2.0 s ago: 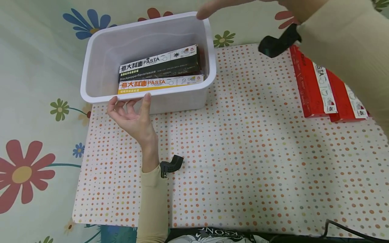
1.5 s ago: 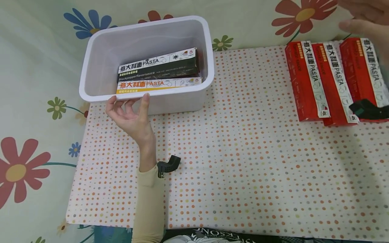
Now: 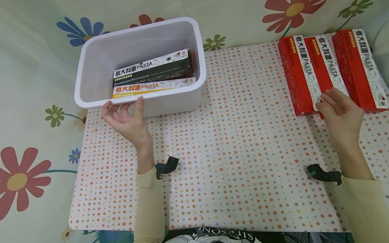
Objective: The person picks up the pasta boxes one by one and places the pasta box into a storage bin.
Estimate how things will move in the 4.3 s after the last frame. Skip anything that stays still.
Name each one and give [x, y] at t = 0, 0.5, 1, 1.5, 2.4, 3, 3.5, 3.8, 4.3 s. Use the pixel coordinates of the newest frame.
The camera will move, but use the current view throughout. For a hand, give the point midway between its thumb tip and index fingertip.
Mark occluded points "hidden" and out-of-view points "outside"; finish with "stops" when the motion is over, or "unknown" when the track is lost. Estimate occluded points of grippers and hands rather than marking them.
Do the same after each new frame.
red pasta box: [301, 75] [299, 75] [299, 75] [296, 75] [295, 75] [294, 75] [293, 77] [290, 71] [252, 27]
right hand: [334, 95] [329, 97] [316, 97] [312, 99] [307, 96] [310, 96] [313, 96] [313, 92] [291, 56]

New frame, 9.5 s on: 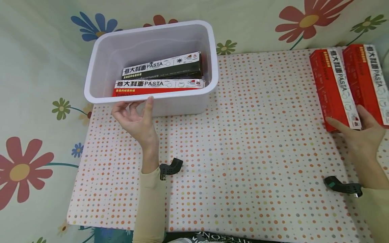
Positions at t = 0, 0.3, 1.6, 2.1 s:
red pasta box: [336, 88] [336, 88] [326, 76] [268, 36]
right hand: [354, 112] [350, 110] [351, 100] [310, 62]

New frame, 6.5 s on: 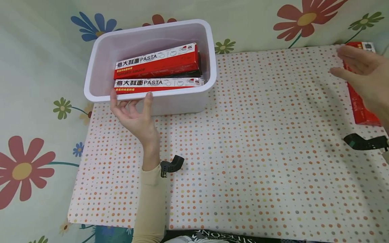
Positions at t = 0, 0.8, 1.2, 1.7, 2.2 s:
red pasta box: [365, 91] [365, 91] [369, 82] [370, 81] [357, 75]
right hand: [348, 56] [388, 101] [383, 103] [388, 101] [379, 95]

